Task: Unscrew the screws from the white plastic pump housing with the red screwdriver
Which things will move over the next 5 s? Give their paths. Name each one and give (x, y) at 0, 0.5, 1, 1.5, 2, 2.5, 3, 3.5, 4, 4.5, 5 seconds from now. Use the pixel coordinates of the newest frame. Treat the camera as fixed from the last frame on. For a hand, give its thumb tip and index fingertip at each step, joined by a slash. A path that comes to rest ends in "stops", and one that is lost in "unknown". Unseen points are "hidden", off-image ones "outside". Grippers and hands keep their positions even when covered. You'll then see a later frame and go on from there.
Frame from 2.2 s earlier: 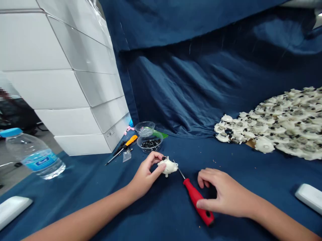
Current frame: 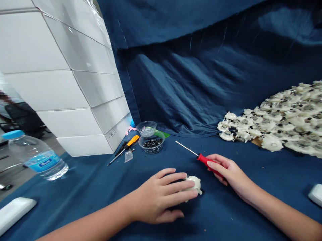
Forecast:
white plastic pump housing: (193, 185) (175, 176) (169, 173) (165, 165) (166, 165) (166, 166) (174, 169) (184, 168) (176, 169) stops
red-handled screwdriver: (202, 159) (201, 155) (200, 161) (199, 167) (198, 167) (198, 167) (198, 169) (206, 151) (201, 160) stops
left hand: (180, 215)/(196, 195) (172, 183)/(183, 164) (170, 174)/(174, 165) (164, 159)/(169, 155) (164, 159)/(169, 156) (165, 159)/(169, 156) (175, 179)/(175, 162) (177, 184)/(184, 168) (174, 174)/(169, 176) (177, 185)/(183, 168) (176, 185)/(185, 168)
right hand: (206, 161)/(203, 161) (206, 160)/(201, 156) (208, 159)/(204, 168) (204, 164)/(201, 172) (204, 165)/(200, 171) (204, 165)/(199, 170) (203, 169)/(200, 171) (211, 157)/(210, 160) (205, 167)/(204, 163) stops

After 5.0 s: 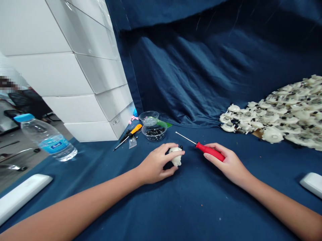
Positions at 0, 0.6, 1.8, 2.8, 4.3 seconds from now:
white plastic pump housing: (176, 156) (167, 148) (167, 150) stops
red-handled screwdriver: (201, 147) (199, 152) (198, 154) (197, 153) (196, 160)
left hand: (177, 169)/(185, 154) (170, 149)/(173, 144) (171, 149)/(172, 143) (171, 148)/(172, 144) (170, 151)/(170, 147)
right hand: (205, 153)/(203, 149) (204, 157)/(201, 154) (203, 160)/(200, 156) (203, 162)/(200, 154) (202, 157)/(202, 172)

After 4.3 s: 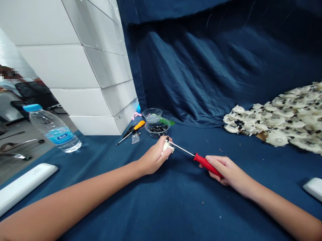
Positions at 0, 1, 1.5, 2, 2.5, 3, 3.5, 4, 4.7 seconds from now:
white plastic pump housing: (168, 147) (167, 147) (161, 146) (167, 149) (168, 149) (169, 147) (169, 150) (168, 146) (168, 148)
left hand: (172, 148)/(173, 144) (171, 145)/(173, 141) (162, 137)/(169, 141) (170, 142)/(171, 142) (172, 145)/(172, 143) (173, 145)/(173, 145) (176, 152)/(176, 149) (173, 145)/(173, 146) (174, 147)/(173, 146)
right hand: (205, 156)/(204, 171) (206, 156)/(206, 167) (207, 154)/(206, 162) (204, 156)/(201, 162) (205, 157)/(202, 164) stops

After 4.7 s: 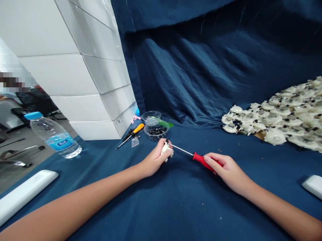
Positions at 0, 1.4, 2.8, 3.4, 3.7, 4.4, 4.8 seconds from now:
white plastic pump housing: (167, 150) (168, 151) (166, 153) (159, 148) (160, 152) stops
red-handled screwdriver: (197, 157) (197, 162) (196, 161) (194, 165) (193, 170) (192, 172) (196, 162)
left hand: (173, 149)/(172, 148) (173, 152)/(173, 147) (166, 142)/(171, 149) (159, 144)/(165, 140) (159, 147)/(166, 144) (163, 146)/(167, 146) (164, 144)/(167, 145)
right hand: (204, 157)/(203, 167) (200, 163)/(201, 168) (199, 167)/(197, 165) (199, 170)/(198, 168) (199, 176)/(196, 173) (199, 178)/(195, 174) (200, 169)/(198, 164)

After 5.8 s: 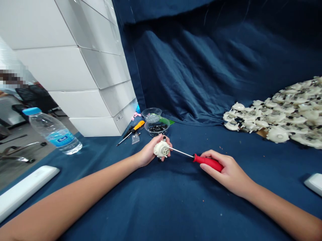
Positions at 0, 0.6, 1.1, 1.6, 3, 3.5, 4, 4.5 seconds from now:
white plastic pump housing: (162, 150) (165, 152) (169, 148) (169, 148) (183, 155) (182, 171) stops
red-handled screwdriver: (197, 159) (195, 162) (198, 156) (200, 154) (202, 149) (202, 149) (201, 149) (199, 152)
clear bowl of small black parts: (157, 127) (157, 127) (157, 127) (157, 127) (157, 127) (158, 129) (163, 130) (165, 131)
left hand: (163, 133)/(169, 144) (169, 140)/(169, 146) (169, 141)/(172, 141) (169, 143)/(171, 143) (176, 161)/(182, 156) (165, 143)/(165, 132) (167, 147)/(168, 142) (166, 144)/(168, 145)
right hand: (201, 165)/(200, 161) (201, 168)/(199, 165) (202, 162)/(200, 159) (204, 158)/(203, 157) (206, 154)/(206, 156) (205, 154)/(206, 156) (205, 155)/(206, 157) (203, 157)/(204, 157)

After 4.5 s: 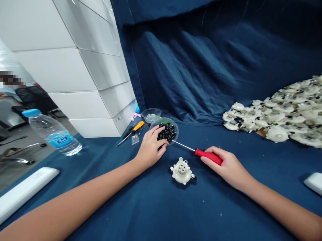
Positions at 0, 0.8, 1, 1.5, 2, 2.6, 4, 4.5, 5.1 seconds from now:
red-handled screwdriver: (199, 153) (197, 155) (197, 155) (195, 155) (190, 157) (195, 153) (197, 155) stops
left hand: (165, 144)/(168, 145) (166, 147)/(169, 134) (166, 147)/(170, 137) (167, 147)/(171, 139) (167, 144)/(171, 127) (169, 128)/(167, 131) (172, 129)/(165, 131) (173, 126)/(166, 128) (174, 127)/(172, 131)
right hand: (202, 157)/(203, 157) (201, 158)/(202, 159) (201, 159)/(202, 159) (201, 160)/(198, 154) (196, 163)/(191, 156) (200, 158)/(198, 154) (202, 158)/(200, 155) stops

